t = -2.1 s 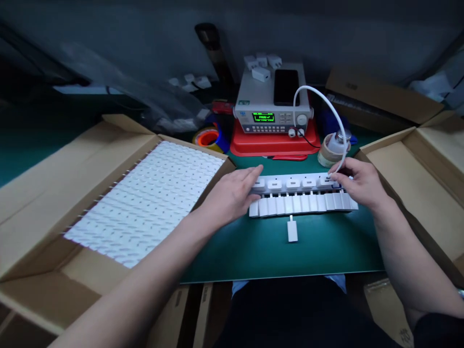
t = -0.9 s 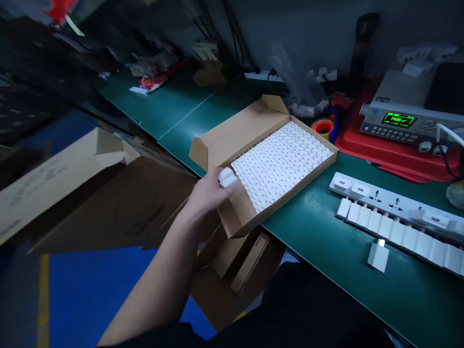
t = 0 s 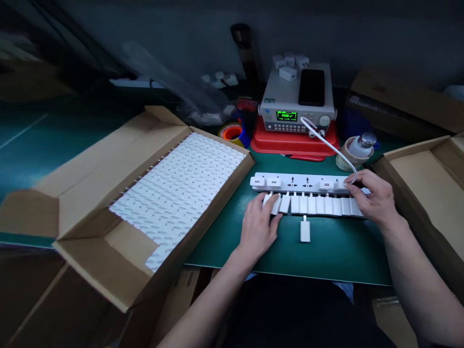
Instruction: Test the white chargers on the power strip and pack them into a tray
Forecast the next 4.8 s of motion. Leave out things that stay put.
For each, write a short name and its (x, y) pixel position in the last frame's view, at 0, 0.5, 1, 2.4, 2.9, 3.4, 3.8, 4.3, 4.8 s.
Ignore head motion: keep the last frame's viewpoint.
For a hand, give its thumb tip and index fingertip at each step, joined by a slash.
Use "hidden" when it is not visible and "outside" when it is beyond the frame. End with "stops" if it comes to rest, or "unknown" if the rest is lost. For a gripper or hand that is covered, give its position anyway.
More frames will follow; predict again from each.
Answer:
white test cable: (326, 142) (322, 143) (321, 145) (249, 108) (247, 112) (247, 112) (249, 107) (259, 110) (255, 111)
pair of white chargers: (334, 184) (334, 184) (334, 184) (258, 239) hidden hidden hidden hidden hidden
pair of white chargers: (272, 203) (303, 181) (301, 181) hidden hidden (301, 182) stops
pair of white chargers: (358, 207) (358, 207) (358, 207) (358, 207) (358, 207) (367, 209) (373, 201) (330, 182) (333, 184)
left hand: (279, 212)/(279, 196) (296, 188)/(308, 184) (289, 182)/(297, 178) (266, 259)/(270, 222) unknown
right hand: (349, 184)/(346, 185) (350, 184)/(346, 185) (350, 184)/(346, 186) (257, 178)/(257, 179) (285, 182)/(283, 176) (351, 216)/(364, 200) (372, 209)/(375, 197) (330, 188)/(326, 183) (337, 191)/(327, 175)

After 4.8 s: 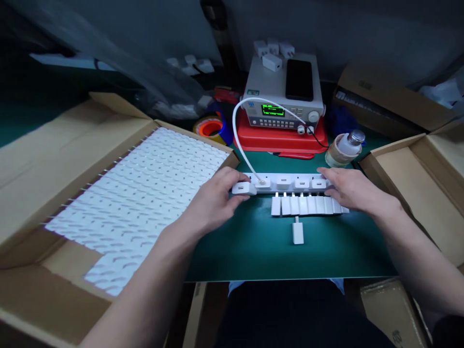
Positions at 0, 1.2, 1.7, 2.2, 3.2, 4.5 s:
white test cable: (239, 104) (255, 106) (281, 109) (277, 121) (299, 135) (330, 117)
pair of white chargers: (252, 186) outside (79, 269) hidden hidden hidden
pair of white chargers: (281, 206) (281, 206) (281, 206) (281, 206) (266, 181) (275, 182)
left hand: (248, 192)/(251, 182) (52, 250)/(8, 225) (78, 280)/(87, 248) unknown
right hand: (328, 190)/(318, 174) (275, 181)/(279, 179) (288, 176)/(289, 177) (302, 182)/(303, 186) (322, 181)/(322, 184) (336, 177)/(335, 178)

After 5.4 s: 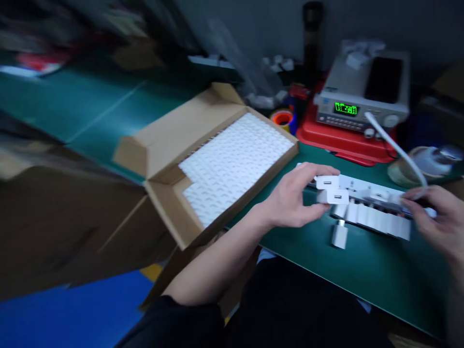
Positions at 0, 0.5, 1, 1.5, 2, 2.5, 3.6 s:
white test cable: (395, 145) (390, 145) (385, 145) (372, 147) (363, 148) (357, 145) (358, 144)
pair of white chargers: (332, 189) (176, 182) hidden hidden hidden hidden hidden
white charger: (339, 236) (339, 236) (339, 236) (323, 228) hidden hidden hidden
white charger: (339, 207) (339, 207) (339, 207) (339, 207) (336, 212) (356, 185) (357, 187)
left hand: (323, 206)/(333, 179) (183, 189)/(172, 179) (237, 189)/(238, 175) (330, 232)/(336, 217) (335, 219)/(341, 205) (345, 187)/(355, 189) (332, 181)/(346, 174)

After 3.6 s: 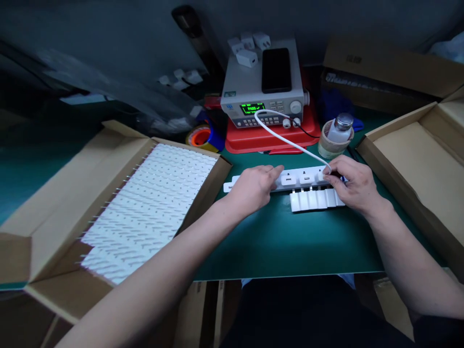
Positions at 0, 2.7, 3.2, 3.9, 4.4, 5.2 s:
white test cable: (279, 136) (210, 108) (204, 107) (210, 105) (204, 109) (236, 94)
pair of white chargers: hidden (334, 201) (323, 180) (317, 175) (313, 176) hidden
right hand: (327, 175)/(325, 178) (330, 208)/(328, 190) (332, 190)/(327, 178) (326, 175)/(317, 170) (316, 184)/(303, 166) (251, 168)/(250, 165)

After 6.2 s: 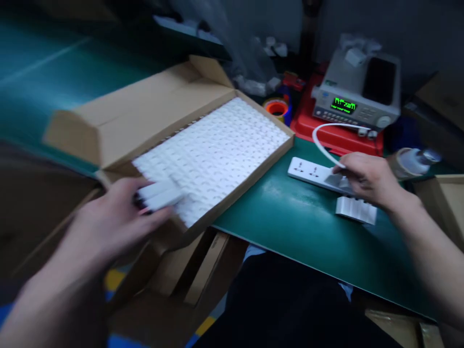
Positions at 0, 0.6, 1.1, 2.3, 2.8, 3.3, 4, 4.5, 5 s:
white test cable: (315, 131) (324, 127) (336, 132) (330, 135) (381, 128) (371, 130) (379, 128) (384, 126) (392, 139)
white charger: (336, 177) (336, 177) (336, 177) (336, 177) (336, 177) (307, 179) (245, 183) hidden hidden
white charger: (354, 184) (354, 184) (354, 184) (354, 184) (354, 184) (339, 181) (246, 197) hidden hidden
pair of white chargers: (347, 207) (347, 207) (347, 207) (320, 173) (314, 169) (310, 165) stops
right hand: (351, 173)/(338, 177) (338, 174)/(334, 175) (370, 178)/(363, 181) (371, 180)/(365, 182) (376, 186)/(380, 191) (372, 187)/(377, 192) unknown

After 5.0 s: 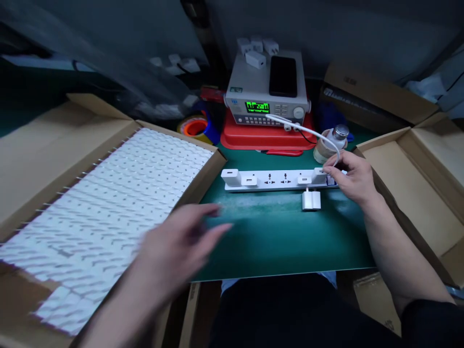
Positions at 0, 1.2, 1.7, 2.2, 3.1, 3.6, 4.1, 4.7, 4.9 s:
white test cable: (301, 128) (290, 133) (288, 136) (293, 132) (236, 129) (241, 128) (268, 111) (245, 131) (243, 140)
pair of white chargers: (312, 177) (312, 177) (312, 177) (318, 183) (149, 267) (18, 296) hidden hidden hidden
pair of white chargers: (311, 200) (284, 178) (282, 178) (276, 178) stops
left hand: (251, 224)/(247, 207) (281, 179)/(289, 176) (274, 183)/(286, 165) (311, 188)/(316, 175) (137, 288)/(130, 243) (25, 297)/(23, 293) unknown
right hand: (324, 168)/(326, 170) (319, 174)/(323, 178) (320, 174)/(322, 178) (324, 177)/(321, 177) (266, 174)/(259, 174) (263, 174)/(262, 172) (286, 171)/(287, 172) (288, 172)/(281, 177) (290, 175)/(281, 181)

